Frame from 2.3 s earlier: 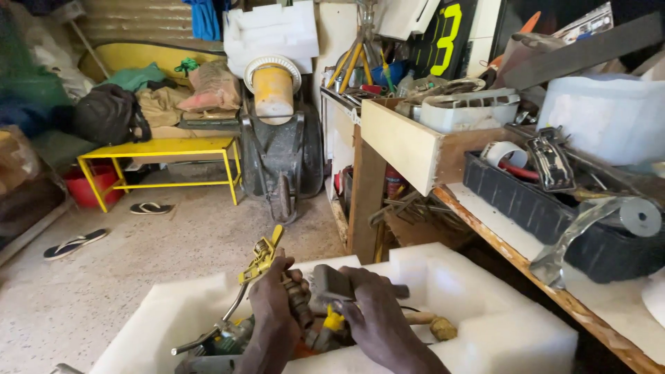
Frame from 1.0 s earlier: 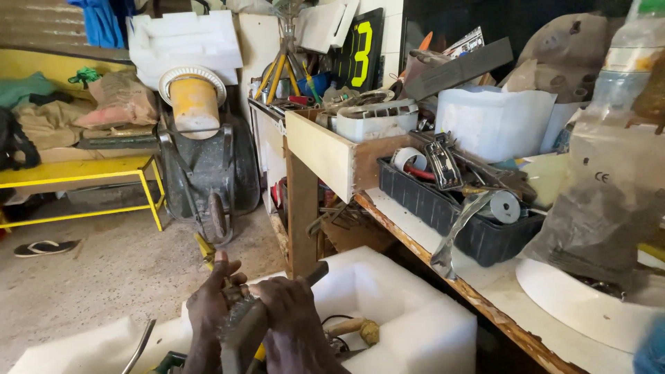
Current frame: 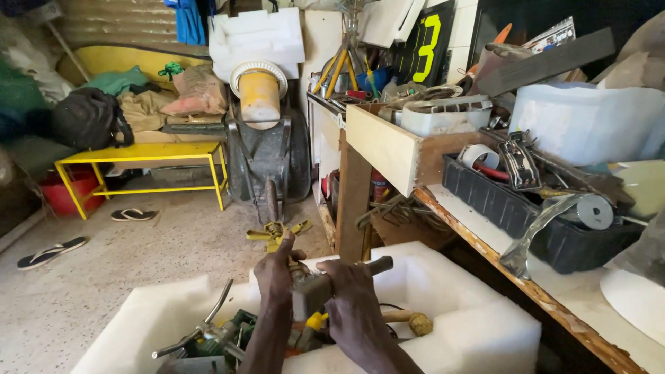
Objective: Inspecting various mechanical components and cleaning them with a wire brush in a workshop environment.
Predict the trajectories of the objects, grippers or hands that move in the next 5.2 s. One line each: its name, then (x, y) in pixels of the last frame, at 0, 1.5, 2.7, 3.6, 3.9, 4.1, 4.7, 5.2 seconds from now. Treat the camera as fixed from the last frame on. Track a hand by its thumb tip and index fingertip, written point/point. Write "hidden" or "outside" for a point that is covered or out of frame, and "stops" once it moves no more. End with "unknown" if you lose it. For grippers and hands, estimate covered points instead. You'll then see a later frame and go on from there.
brass impact sprinkler: (281, 245) (285, 248) (253, 265) (257, 267) (272, 254) (270, 253) (263, 265) (263, 254)
wire brush: (335, 283) (338, 286) (345, 287) (353, 283) (333, 297) (341, 294) (330, 306) (338, 293)
left hand: (291, 238)/(303, 255) (286, 242)/(295, 241) (269, 243)/(271, 236) (269, 242)/(277, 242) (278, 234)/(296, 247) (282, 237)/(295, 258) (251, 243)/(266, 250) (264, 236)/(285, 241)
right hand: (331, 305)/(318, 270) (333, 311)/(328, 273) (339, 307)/(329, 277) (335, 299)/(340, 272) (324, 309)/(313, 290) (328, 314)/(324, 289) (320, 318)/(315, 300) (334, 308)/(322, 283)

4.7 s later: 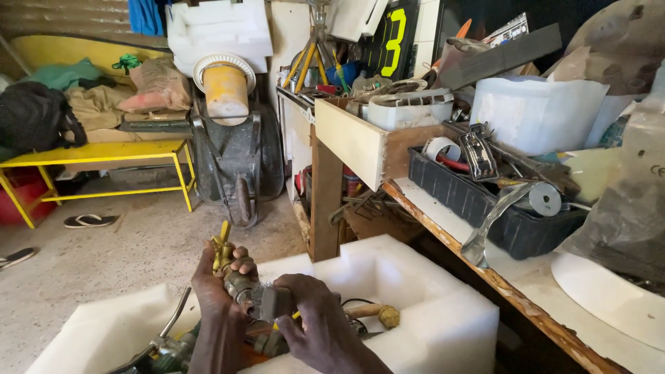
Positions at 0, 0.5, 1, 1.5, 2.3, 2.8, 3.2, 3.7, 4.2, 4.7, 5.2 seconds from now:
brass impact sprinkler: (224, 264) (222, 252) (232, 256) (250, 246) (245, 245) (243, 241) (235, 243) (223, 247) (208, 255) (215, 245) (198, 255)
wire brush: (291, 301) (301, 288) (316, 279) (318, 280) (305, 288) (308, 288) (311, 284) (278, 272) (259, 269) (270, 269) (259, 275)
left hand: (211, 242)/(226, 249) (221, 233)/(247, 238) (232, 244)/(240, 246) (252, 248)/(236, 231) (245, 245)/(256, 239) (239, 244)/(245, 237) (235, 245)/(234, 228) (220, 249)/(233, 235) (201, 258)/(211, 247) (216, 247)/(232, 239) (210, 252)/(209, 251)
right hand: (281, 314)/(275, 296) (298, 304)/(283, 278) (308, 295)/(299, 268) (305, 295)/(298, 273) (293, 307)/(284, 281) (302, 306)/(287, 286) (299, 297)/(289, 273) (275, 289)/(258, 264) (239, 287)/(234, 266) (259, 283)/(247, 265) (245, 291)/(239, 273)

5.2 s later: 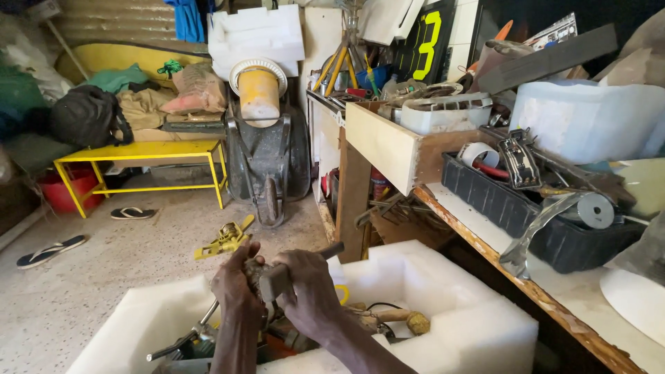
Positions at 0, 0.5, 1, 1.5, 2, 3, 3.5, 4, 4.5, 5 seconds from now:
wire brush: (293, 269) (298, 276) (305, 274) (307, 272) (291, 277) (290, 280) (288, 276) (289, 270) stops
left hand: (248, 245)/(247, 244) (246, 248)/(247, 250) (236, 256)/(239, 247) (239, 256)/(239, 252) (238, 255)/(249, 243) (231, 249)/(236, 248) (234, 251)/(243, 247) (237, 252)/(252, 247) (247, 243)/(256, 238) (240, 252)/(247, 238)
right hand: (279, 284)/(275, 266) (283, 289)/(281, 274) (296, 294)/(290, 271) (297, 289)/(292, 268) (286, 293)/(273, 268) (282, 292)/(275, 280) (283, 293)/(270, 268) (285, 288)/(272, 261) (276, 285)/(268, 263) (282, 285)/(268, 267)

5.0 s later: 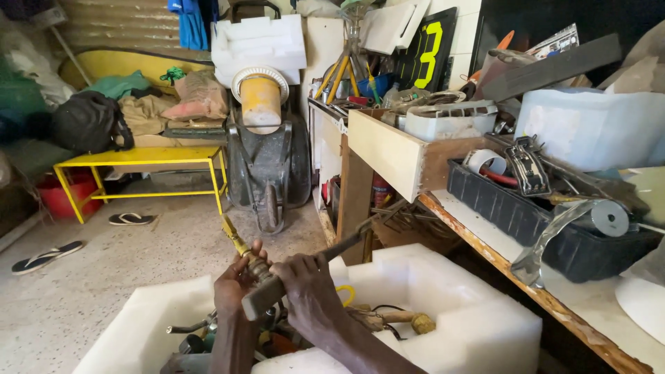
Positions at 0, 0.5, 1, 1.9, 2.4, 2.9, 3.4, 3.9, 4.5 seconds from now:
brass impact sprinkler: (244, 252) (242, 256) (225, 265) (232, 262) (240, 247) (240, 248) (241, 240) (257, 241) (271, 261)
wire brush: (294, 276) (302, 274) (288, 277) (306, 273) (292, 277) (285, 279) (301, 276) (320, 280) (340, 279)
left hand: (245, 257)/(252, 244) (253, 253)/(254, 250) (238, 254)/(238, 257) (236, 264)/(238, 260) (250, 249)/(255, 245) (236, 250)/(249, 250) (243, 243)/(247, 238) (257, 242)/(267, 241) (268, 260)/(292, 253)
right hand: (288, 292)/(274, 273) (296, 286)/(289, 269) (284, 296)/(265, 273) (298, 292)/(294, 266) (289, 291)/(278, 275) (276, 298)/(265, 272) (295, 301)/(291, 269) (300, 288)/(303, 271) (344, 285)/(331, 261)

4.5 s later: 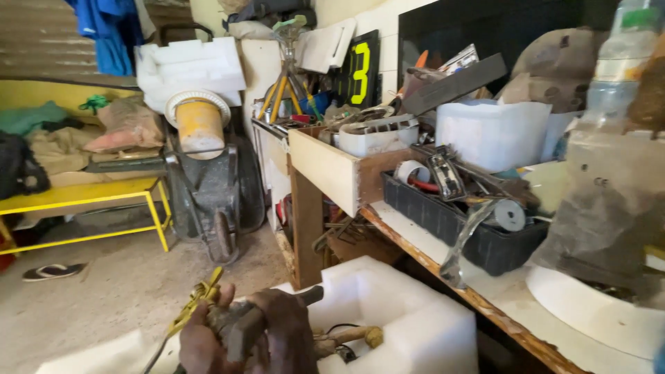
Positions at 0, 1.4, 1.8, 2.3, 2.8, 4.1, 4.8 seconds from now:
brass impact sprinkler: (208, 301) (191, 315) (182, 326) (181, 330) (180, 334) (171, 342) (147, 371)
wire brush: (262, 317) (288, 301) (274, 311) (286, 308) (268, 317) (269, 317) (287, 283)
left hand: (204, 300)/(231, 288) (221, 301)/(203, 292) (202, 297)/(223, 281) (196, 301)/(203, 305) (190, 299)/(220, 291) (210, 307)/(218, 300) (180, 331)/(182, 334)
right hand: (264, 324)/(252, 298) (282, 312)/(290, 286) (271, 318)/(265, 283) (276, 308)/(277, 282) (262, 319)/(251, 292) (258, 323)/(252, 296) (272, 299)/(269, 271)

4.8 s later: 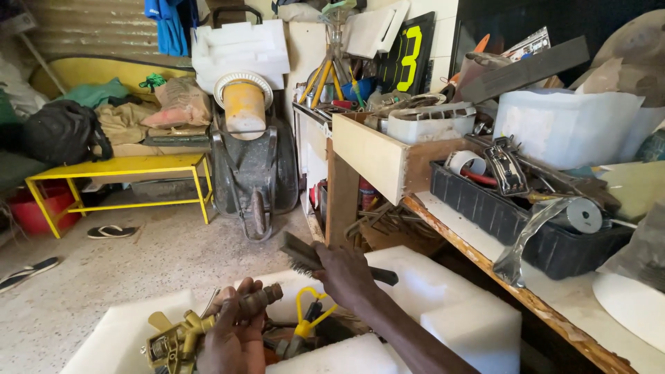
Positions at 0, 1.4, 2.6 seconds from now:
brass impact sprinkler: (202, 325) (186, 344) (190, 339)
wire brush: (330, 262) (313, 260) (313, 260)
yellow plastic sprinkler with pipe fitting: (304, 327) (341, 283) (358, 266)
left hand: (231, 293)/(232, 296) (216, 306)/(218, 314) (209, 305)/(220, 314)
right hand: (313, 276)/(312, 249) (338, 238)/(333, 233) (363, 275)/(364, 259)

